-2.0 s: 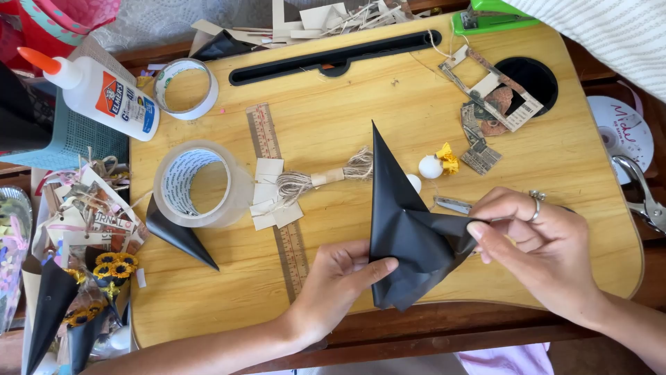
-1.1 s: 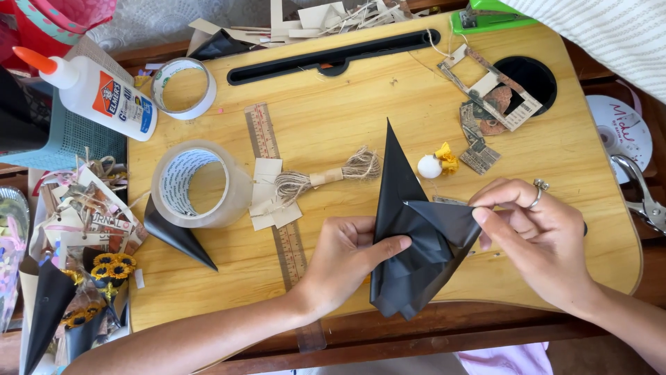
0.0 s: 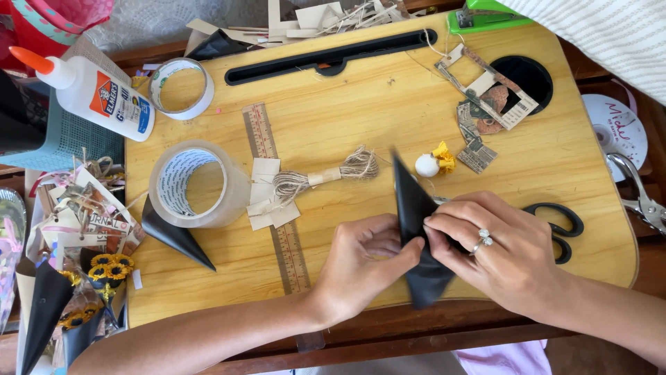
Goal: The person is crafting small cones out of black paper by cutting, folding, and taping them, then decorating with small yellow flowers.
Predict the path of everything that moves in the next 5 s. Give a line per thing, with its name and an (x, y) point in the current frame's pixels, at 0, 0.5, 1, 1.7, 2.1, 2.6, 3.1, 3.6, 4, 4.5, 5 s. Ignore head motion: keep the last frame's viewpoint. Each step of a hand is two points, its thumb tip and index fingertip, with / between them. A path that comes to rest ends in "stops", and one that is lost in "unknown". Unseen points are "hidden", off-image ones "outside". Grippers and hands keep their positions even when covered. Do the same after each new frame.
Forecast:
black paper sheet with tape on it: (418, 227) (427, 249) (431, 253) (430, 262) (425, 266) (428, 277) (419, 267) (420, 264) (422, 268) (421, 281) (423, 286)
left hand: (423, 244)/(414, 256) (421, 234)/(387, 265) (421, 237)/(381, 269) (412, 240)/(362, 267) (406, 249)/(354, 271) (396, 252)/(346, 276) (402, 263)/(361, 288) (408, 246)/(368, 278) (413, 251)/(375, 280) (428, 270)/(400, 290) (419, 265)/(361, 287)
right hand: (429, 223)/(433, 221) (434, 228)/(440, 220) (441, 224)/(442, 221) (441, 223)/(441, 218) (443, 229)/(441, 227) (446, 227)/(443, 223) (435, 237)/(439, 226) (435, 245)/(445, 232) (419, 255)/(451, 250) (431, 256)/(431, 259) (434, 251)/(440, 251)

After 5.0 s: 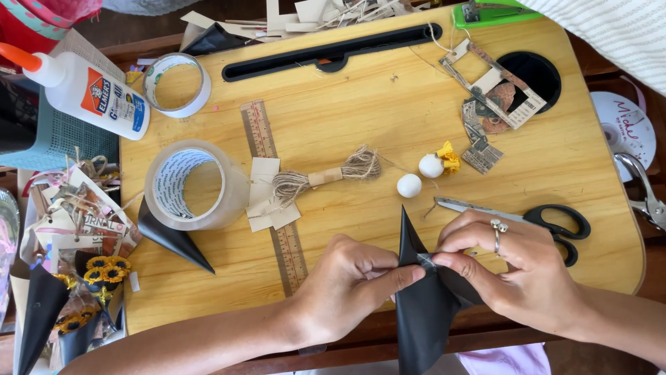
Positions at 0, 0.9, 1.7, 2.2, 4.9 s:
black paper sheet with tape on it: (427, 294) (437, 292) (431, 225) (428, 232) (446, 190)
left hand: (422, 271)/(362, 294) (405, 272)/(407, 292) (372, 263)/(371, 184) (315, 248)/(341, 221) (282, 242)/(263, 178)
right hand: (438, 258)/(444, 258) (455, 244)/(458, 247) (478, 182)/(473, 180) (482, 199)/(480, 195) (492, 152)/(500, 135)

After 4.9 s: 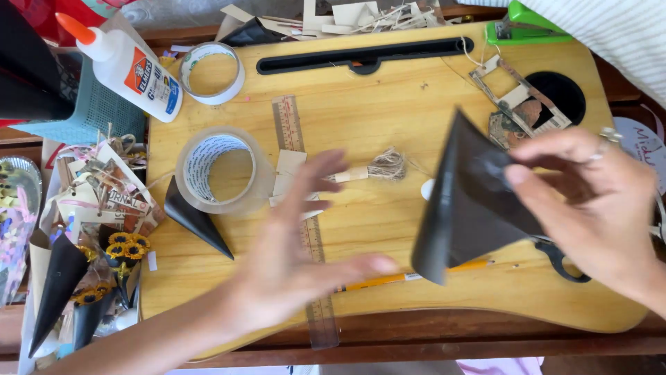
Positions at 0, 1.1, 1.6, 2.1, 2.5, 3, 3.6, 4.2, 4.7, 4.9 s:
black paper sheet with tape on it: (473, 198) (424, 191) (439, 189) (443, 211) (451, 221) (399, 180) (351, 136) (419, 176) (474, 197) (482, 212)
black-handled scissors: (560, 258) (560, 258) (560, 258) (560, 258) (560, 258) (560, 258) (535, 232) (604, 267) (456, 331) (460, 329)
left hand: (326, 230)/(308, 169) (378, 197)/(382, 175) (380, 210)/(356, 169) (374, 208)/(353, 170) (389, 229)/(400, 206) (355, 197)/(356, 153) (310, 192)/(283, 129) (375, 204)/(361, 134) (417, 234)/(406, 156) (422, 247)/(415, 173)
right hand: (523, 165)/(533, 149) (525, 216)/(501, 174) (501, 201)/(509, 223) (512, 218)/(515, 225) (520, 196)/(535, 220) (556, 149)/(525, 128) (570, 263)/(569, 240) (625, 315)/(607, 288) outside/(435, 361) (451, 371)/(426, 341)

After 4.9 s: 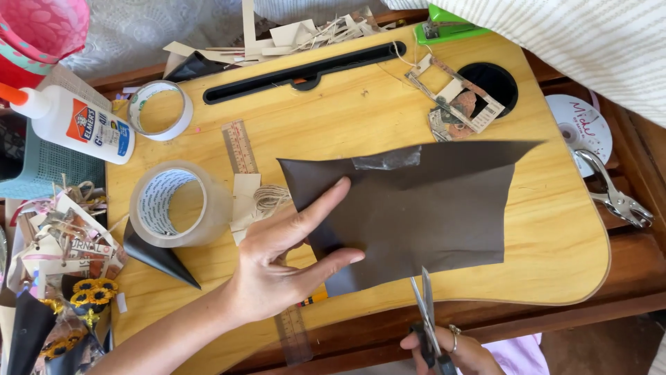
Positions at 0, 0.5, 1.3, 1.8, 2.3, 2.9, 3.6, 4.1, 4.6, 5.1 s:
black paper sheet with tape on it: (406, 214) (418, 232) (421, 230) (416, 222) (414, 220) (418, 229) (437, 252) (441, 255) (453, 261) (434, 249)
black-handled scissors: (429, 325) (426, 315) (419, 308) (417, 302) (416, 301) (420, 304) (426, 311) (427, 311) (435, 311) (427, 317)
left hand: (360, 254)/(335, 186) (367, 268)/(348, 206) (372, 263)/(354, 202) (371, 258)/(354, 197) (374, 254)/(359, 195) (377, 266)/(359, 208) (390, 287)/(386, 227) (391, 289)/(389, 232) (396, 305)/(394, 254) (379, 292)/(382, 214)
right hand: (424, 368)/(399, 342) (437, 369)/(400, 331) (432, 374)/(394, 334) (416, 359)/(397, 337) (413, 353)/(401, 340) (415, 361)/(397, 331) (414, 348)/(395, 323) (408, 345)/(398, 321) (417, 350)/(407, 303) (429, 353)/(413, 315)

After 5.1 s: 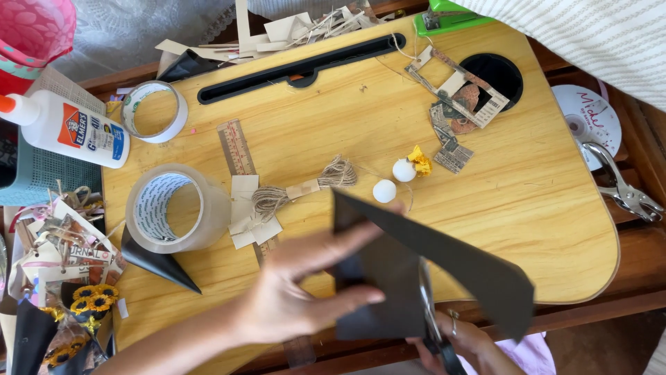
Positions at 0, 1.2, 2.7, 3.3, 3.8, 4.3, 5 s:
black paper sheet with tape on it: (437, 255) (522, 218) (471, 223) (463, 205) (484, 212) (492, 217) (491, 216)
black-handled scissors: (431, 318) (622, 284) (564, 304) (462, 327) (459, 315) stops
left hand: (381, 300)/(382, 220) (400, 292)/(376, 185) (404, 266)/(411, 263) (425, 231)/(432, 200) (430, 233)/(435, 200) (436, 246)/(439, 228) (432, 233)/(448, 189)
right hand: (433, 354)/(417, 314) (554, 264)/(574, 221) (474, 302)/(465, 309) (460, 368)/(430, 326) (439, 370)/(421, 321) (443, 362)/(425, 318) (442, 360)/(425, 316)

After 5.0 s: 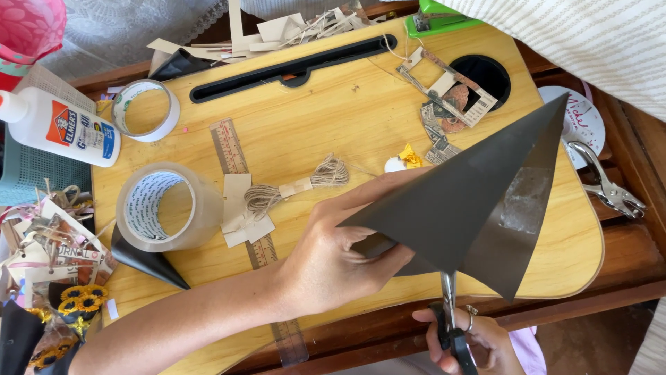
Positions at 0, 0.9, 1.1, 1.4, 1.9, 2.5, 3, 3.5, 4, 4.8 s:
black paper sheet with tape on it: (479, 208) (486, 219) (488, 230) (483, 229) (482, 236) (481, 237) (474, 244) (300, 107) (250, 120) (250, 120)
small black paper square: hidden hidden hidden hidden hidden hidden hidden (286, 195) (234, 216) (377, 192)
black-handled scissors: (450, 307) (454, 315) (456, 318) (452, 317) (452, 311) (453, 309) (451, 300) (499, 300) (520, 216) (532, 214)
left hand: (422, 226)/(437, 182) (431, 235)/(451, 194) (434, 247)/(459, 214) (429, 241)/(452, 214) (433, 263)/(423, 274) (438, 265)/(451, 233) (432, 269)/(440, 217) (302, 173)/(265, 99) (229, 215)/(174, 133) (320, 196)/(351, 202)
right hand: (434, 355)/(418, 312) (429, 347)/(421, 314) (434, 348)/(419, 305) (431, 344)/(418, 304) (430, 339)/(436, 344) (433, 339)/(424, 312) (426, 342)/(439, 334) (516, 372)/(487, 302) (559, 249)/(556, 214) (412, 183)/(418, 169)

